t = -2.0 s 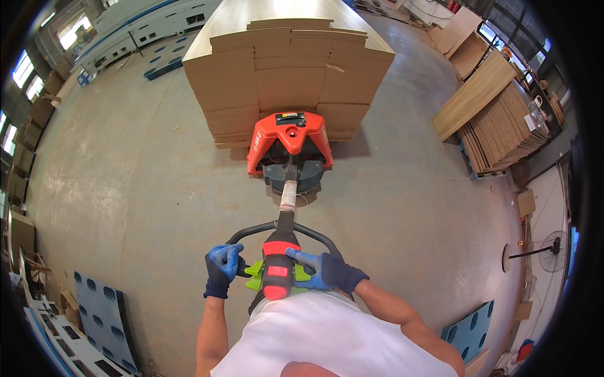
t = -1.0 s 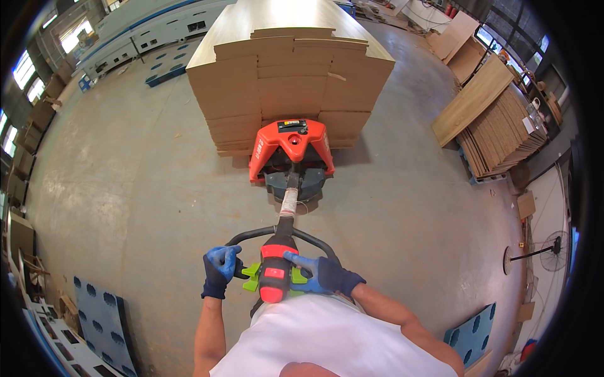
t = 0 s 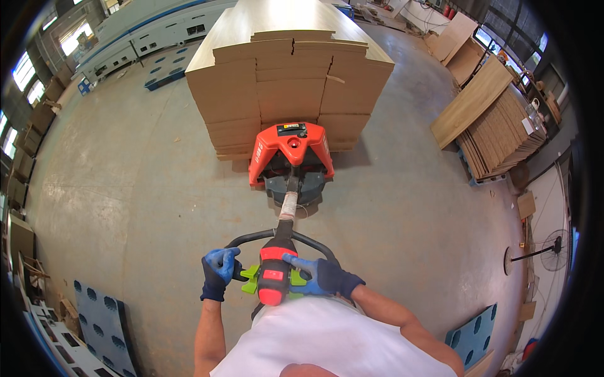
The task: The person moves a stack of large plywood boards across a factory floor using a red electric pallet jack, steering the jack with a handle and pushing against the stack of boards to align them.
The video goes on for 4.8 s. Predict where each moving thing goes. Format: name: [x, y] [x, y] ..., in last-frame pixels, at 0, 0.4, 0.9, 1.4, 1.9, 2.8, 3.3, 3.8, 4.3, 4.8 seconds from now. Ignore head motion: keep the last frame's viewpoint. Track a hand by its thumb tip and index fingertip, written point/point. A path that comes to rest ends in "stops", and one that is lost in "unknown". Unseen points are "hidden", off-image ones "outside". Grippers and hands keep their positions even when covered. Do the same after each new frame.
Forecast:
red electric pallet jack: [293, 170] [293, 167] [284, 154] [265, 168] [241, 168] [230, 141] [227, 137] [227, 131] [225, 126] [213, 124]
stack of plywood boards: [290, 75] [290, 75] [290, 75] [265, 77] [253, 82] [233, 74] [226, 74] [229, 72] [229, 62] [217, 63]
left hand: [231, 251]/[237, 253] [230, 249]/[236, 251] [238, 234]/[244, 238] [259, 227]/[257, 236] [210, 175]/[211, 180] [202, 185]/[199, 190] [199, 183]/[196, 188] [187, 168]/[186, 172] [181, 161]/[178, 166] [172, 157]/[171, 162]
right hand: [293, 289]/[287, 254] [293, 288]/[287, 252] [303, 271]/[304, 235] [330, 262]/[332, 254] [250, 227]/[253, 226] [214, 243]/[229, 236] [204, 236]/[217, 229] [181, 218]/[197, 216] [168, 210]/[185, 211] [156, 204]/[173, 205]

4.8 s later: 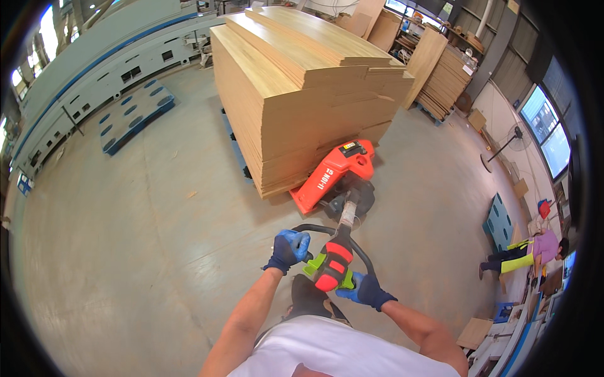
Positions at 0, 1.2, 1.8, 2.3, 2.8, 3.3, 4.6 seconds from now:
red electric pallet jack: [343, 184] [313, 174] [315, 171] [318, 161] [298, 164] [262, 192] [154, 208]
stack of plywood boards: [302, 99] [265, 75] [265, 59] [270, 52] [265, 55] [253, 80] [148, 113]
left hand: [309, 239]/[304, 244] [269, 228]/[272, 219] [246, 224]/[250, 219] [240, 216]/[240, 217] [207, 204]/[215, 195] [143, 227]/[147, 222] [94, 254]/[98, 252]
right hand: [338, 292]/[345, 280] [290, 281]/[300, 270] [262, 282]/[277, 274] [251, 275]/[267, 271] [214, 256]/[234, 257] [158, 229]/[178, 232] [102, 225]/[114, 229]

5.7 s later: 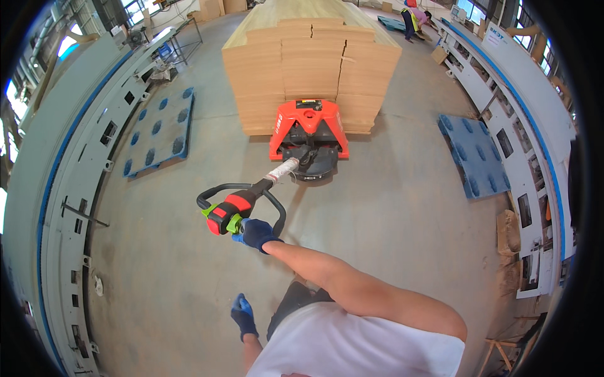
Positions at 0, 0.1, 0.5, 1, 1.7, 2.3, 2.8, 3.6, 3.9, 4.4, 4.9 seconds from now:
red electric pallet jack: [308, 141] [304, 142] [294, 156] [289, 177] [271, 211] [254, 238] [238, 261] [226, 282] stops
stack of plywood boards: [310, 61] [305, 61] [299, 68] [300, 78] [295, 102] [283, 125] [268, 142] [262, 152] [262, 152] [272, 158] [257, 148]
left hand: [242, 299]/[242, 295] [253, 308]/[252, 304] [247, 332]/[247, 328] [211, 336]/[211, 332] [157, 306]/[159, 302] [163, 343]/[168, 338] [142, 342]/[148, 334] [226, 317]/[223, 312] [334, 274]/[313, 267] [337, 289]/[307, 278] [323, 291]/[302, 284]
right hand: [235, 236]/[246, 227] [230, 241]/[240, 232] [218, 257]/[228, 246] [202, 284]/[213, 274] [175, 321]/[183, 315] [165, 347]/[171, 344] [160, 367]/[156, 359] [401, 221]/[393, 212] [398, 158]/[387, 154] [373, 123]/[375, 106] [370, 107]/[363, 97]

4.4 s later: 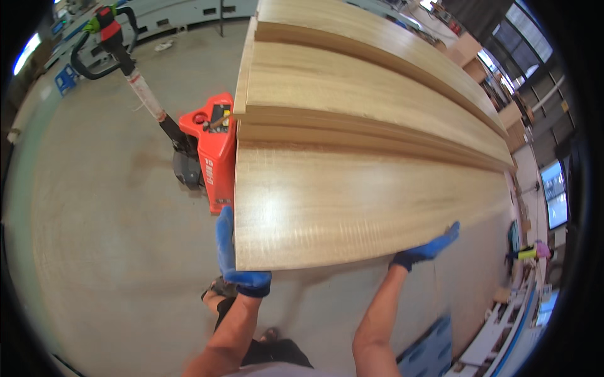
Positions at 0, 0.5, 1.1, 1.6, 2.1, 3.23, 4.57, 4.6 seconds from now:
red electric pallet jack: [203, 146] [203, 146] [203, 146] [203, 146] [203, 146] [188, 130] [197, 130] [197, 133]
stack of plywood boards: [349, 146] [353, 128] [344, 113] [359, 123] [343, 116] [343, 116] [96, 29] [94, 30]
left hand: [231, 249]/[234, 209] [223, 235]/[225, 207] [243, 239]/[244, 211] [261, 251]/[259, 230] [153, 238]/[158, 235] [57, 153]/[62, 156] [37, 169]/[40, 171] [37, 171]/[40, 173]
right hand: [439, 226]/[454, 222] [453, 215]/[458, 204] [458, 214]/[459, 200] [434, 262]/[443, 251] [331, 243]/[355, 215] [76, 27]/[82, 35] [81, 89]/[90, 92] [81, 89]/[90, 92]

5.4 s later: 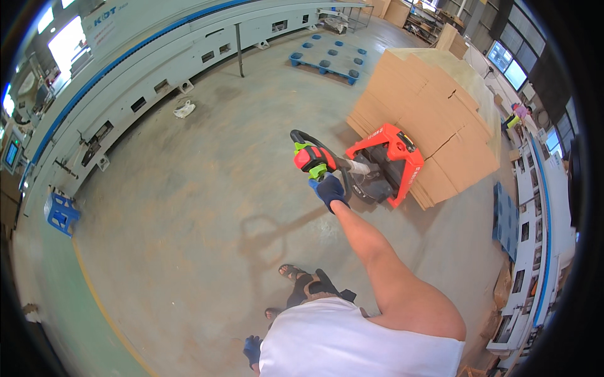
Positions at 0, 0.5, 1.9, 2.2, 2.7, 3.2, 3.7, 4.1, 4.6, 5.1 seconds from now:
stack of plywood boards: [434, 118] [430, 119] [432, 120] [434, 119] [439, 123] [440, 124] [443, 125] [443, 122] [450, 118] [455, 121]
left hand: [248, 337]/[252, 334] [246, 335]/[249, 331] [241, 322]/[245, 320] [234, 310]/[238, 307] [245, 320]/[249, 317] [236, 304]/[240, 302] [281, 212]/[287, 196] [292, 204]/[301, 187] [294, 202]/[300, 185] [293, 196]/[300, 178]
right hand: [310, 180]/[323, 178] [314, 183]/[325, 182] [330, 218]/[341, 209] [332, 227]/[344, 217] [349, 233]/[359, 216] [342, 230]/[353, 209] [337, 242]/[351, 215] [336, 243]/[349, 215] [334, 240]/[350, 215] [335, 233]/[350, 215]

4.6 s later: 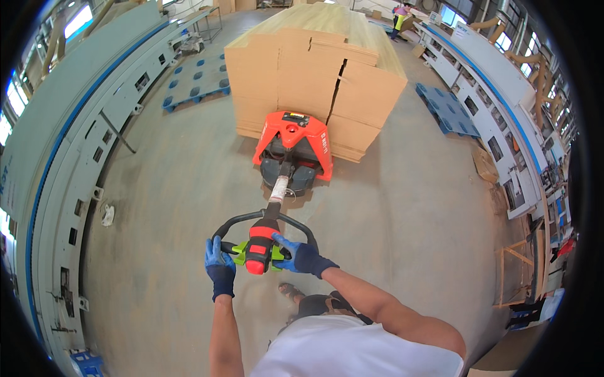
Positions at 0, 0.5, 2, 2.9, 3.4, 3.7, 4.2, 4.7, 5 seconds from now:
left hand: [224, 253]/[217, 237] [219, 249]/[213, 231] [303, 214]/[296, 212] [401, 190]/[398, 192] [427, 216]/[423, 218] [427, 230]/[423, 233] [429, 178]/[423, 182] [434, 222]/[430, 222] [437, 185]/[432, 190]
right hand: [277, 265]/[276, 233] [273, 260]/[276, 233] [417, 195]/[409, 196] [427, 136]/[422, 141] [432, 116]/[426, 120] [413, 90]/[406, 93] [431, 108]/[425, 112] [420, 99]/[412, 100] [428, 104]/[421, 107]

